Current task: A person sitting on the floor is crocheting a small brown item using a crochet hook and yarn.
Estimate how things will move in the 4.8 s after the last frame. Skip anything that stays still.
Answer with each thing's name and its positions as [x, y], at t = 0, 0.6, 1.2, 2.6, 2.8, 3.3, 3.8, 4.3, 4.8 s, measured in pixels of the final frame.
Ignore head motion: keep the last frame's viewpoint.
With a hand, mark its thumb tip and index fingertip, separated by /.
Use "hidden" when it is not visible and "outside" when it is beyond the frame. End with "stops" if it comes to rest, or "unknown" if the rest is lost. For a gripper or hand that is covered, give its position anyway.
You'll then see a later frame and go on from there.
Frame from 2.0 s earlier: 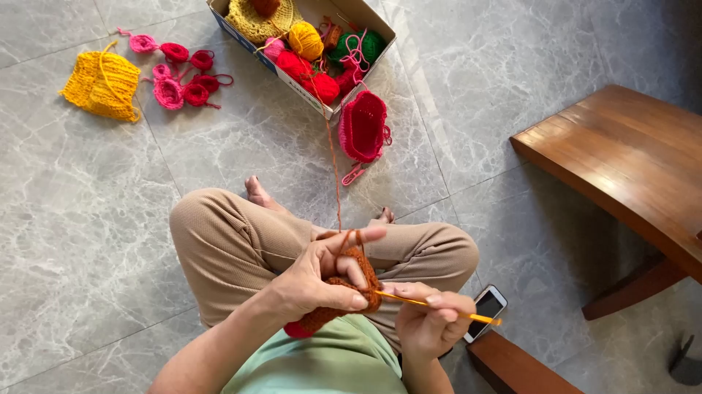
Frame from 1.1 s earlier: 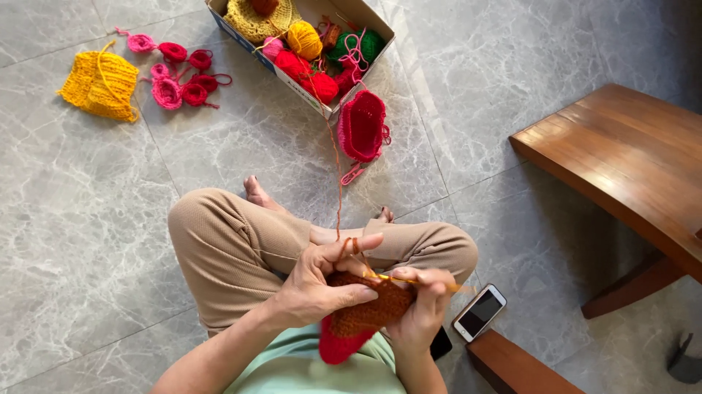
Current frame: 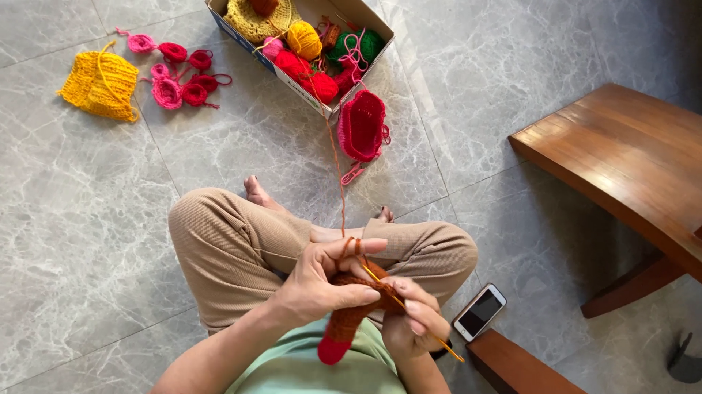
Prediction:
gold crochet hook: [412, 313] [406, 292] [423, 314] [439, 304] [426, 322] [415, 305] [408, 305] [407, 306] [432, 335]
brown and red crochet piece: [353, 310] [360, 317] [369, 314] [356, 294] [353, 304] [368, 291] [361, 316] [355, 305] [345, 303]
left hand: [370, 297]/[382, 247] [383, 302]/[394, 270] [332, 291]/[315, 296] [371, 301]/[384, 226] [374, 298]/[380, 219] [385, 299]/[366, 216] [380, 304]/[381, 229] [368, 299]/[368, 222] [357, 298]/[374, 238]
right hand: [418, 330]/[415, 311] [423, 300]/[410, 288] [448, 310]/[426, 308] [453, 316]/[440, 299] [434, 340]/[431, 317] [419, 323]/[419, 304] [412, 317]/[410, 301] [419, 318]/[405, 308] [442, 355]/[433, 331]

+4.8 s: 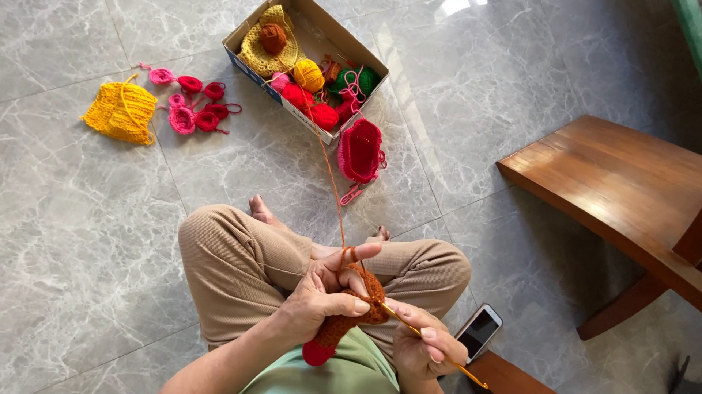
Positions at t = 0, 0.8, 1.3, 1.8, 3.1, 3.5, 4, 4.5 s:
gold crochet hook: [431, 343] [421, 307] [405, 311] [434, 333] [400, 287] [421, 288] [426, 311] [397, 306]
brown and red crochet piece: [349, 312] [368, 307] [366, 321] [342, 309] [370, 305] [358, 315] [360, 294] [357, 312]
left hand: [361, 307]/[377, 250] [379, 306]/[383, 250] [380, 309]/[392, 254] [367, 303]/[377, 275] [376, 309]/[378, 237] [364, 304]/[375, 247] [356, 292]/[372, 255] [371, 302]/[380, 242]
right hand: [441, 362]/[432, 339] [434, 323]/[423, 306] [407, 327]/[407, 312] [440, 346]/[436, 328] [421, 314]/[408, 296] [444, 291]/[426, 285] [433, 314]/[427, 303] [401, 315]/[397, 304]

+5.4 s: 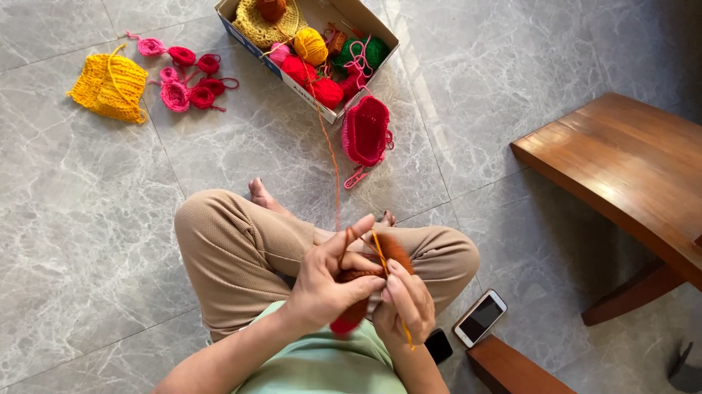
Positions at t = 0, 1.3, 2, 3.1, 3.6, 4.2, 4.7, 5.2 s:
gold crochet hook: [393, 289] [410, 303] [430, 298] [426, 281] [414, 312] [434, 304] [426, 288] [400, 302]
brown and red crochet piece: [365, 285] [348, 315] [337, 307] [350, 307] [370, 279] [346, 291] [361, 299] [360, 296]
left hand: [375, 285]/[372, 223] [373, 299]/[382, 219] [354, 298]/[382, 249] [362, 292]/[378, 244] [362, 280]/[374, 243] [359, 288]/[372, 262] [377, 293]/[356, 198] [378, 298]/[372, 216]
right hand: [388, 285]/[392, 282] [415, 320]/[413, 305] [456, 303]/[438, 294] [450, 286]/[432, 278] [408, 318]/[413, 304] [454, 316]/[440, 301] [446, 295]/[429, 284] [397, 296]/[401, 295]

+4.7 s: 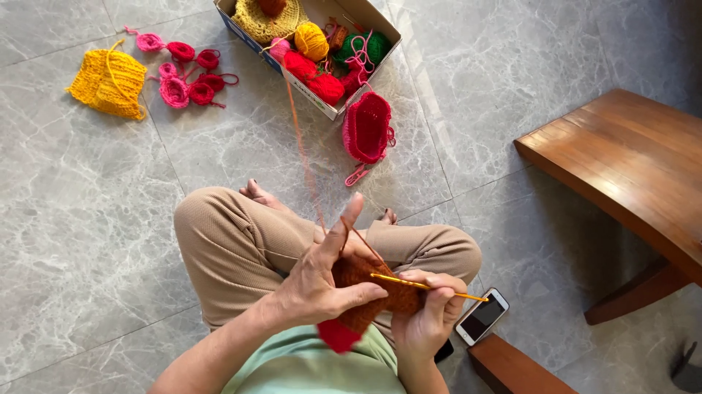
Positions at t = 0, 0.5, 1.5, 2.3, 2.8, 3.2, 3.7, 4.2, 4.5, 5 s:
gold crochet hook: [428, 287] [402, 302] [406, 300] [422, 290] [413, 300] [425, 281] [434, 303] [412, 305] [444, 306] [429, 292]
brown and red crochet piece: [362, 299] [361, 295] [359, 294] [336, 307] [366, 295] [352, 312] [365, 293] [352, 311] [355, 305] [362, 297]
left hand: [378, 293]/[358, 196] [379, 298]/[373, 214] [384, 298]/[369, 217] [370, 296]/[388, 246] [373, 298]/[385, 234] [365, 294]/[384, 249] [359, 288]/[381, 253] [371, 294]/[387, 246] [364, 288]/[371, 278] [374, 304]/[364, 191]
right hand: [448, 294]/[431, 283] [398, 295]/[403, 294] [398, 295]/[401, 291] [440, 296]/[420, 285] [412, 305]/[416, 298] [449, 284]/[427, 277] [444, 311]/[435, 295] [418, 323]/[416, 305] [465, 317]/[447, 299] [448, 299]/[431, 288]

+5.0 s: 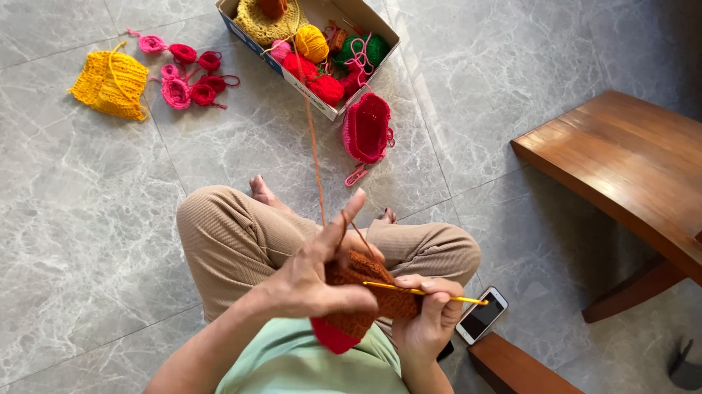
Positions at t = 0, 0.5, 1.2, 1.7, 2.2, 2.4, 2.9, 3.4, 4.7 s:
gold crochet hook: [426, 292] [410, 297] [436, 297] [400, 307] [431, 299] [422, 296] [422, 279] [431, 298] [426, 293]
brown and red crochet piece: [360, 298] [362, 295] [354, 292] [344, 307] [333, 305] [345, 310] [347, 311] [365, 292] [370, 283]
left hand: [371, 305]/[361, 193] [388, 288]/[363, 205] [375, 289]/[368, 202] [377, 308]/[386, 219] [363, 304]/[391, 252] [381, 302]/[395, 230] [366, 295]/[384, 244] [352, 284]/[378, 252] [377, 285]/[358, 192]
right hand: [445, 299]/[428, 288] [404, 295]/[407, 286] [456, 308]/[441, 294] [405, 323]/[403, 310] [456, 302]/[435, 295] [428, 307]/[421, 291] [445, 284]/[427, 278] [442, 307]/[431, 293] [440, 309]/[431, 291]

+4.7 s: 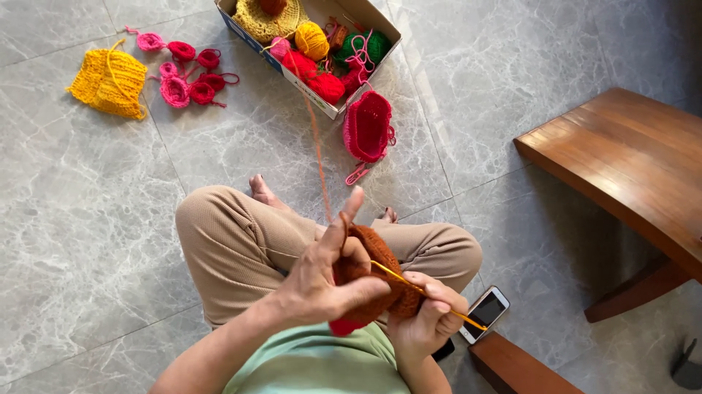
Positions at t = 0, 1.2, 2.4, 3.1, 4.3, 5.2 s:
gold crochet hook: [428, 294] [444, 297] [435, 320] [412, 302] [393, 331] [404, 295]
brown and red crochet piece: [371, 285] [350, 299] [342, 299] [356, 294] [395, 312] [367, 311]
left hand: [379, 287]/[359, 192] [367, 294]/[376, 207] [365, 303]/[376, 212] [372, 293]/[377, 228] unknown
right hand: [442, 311]/[433, 292] [470, 304]/[450, 294] [450, 339]/[439, 315] [412, 309]/[411, 299] [378, 358]/[369, 356] [428, 285]/[412, 288]

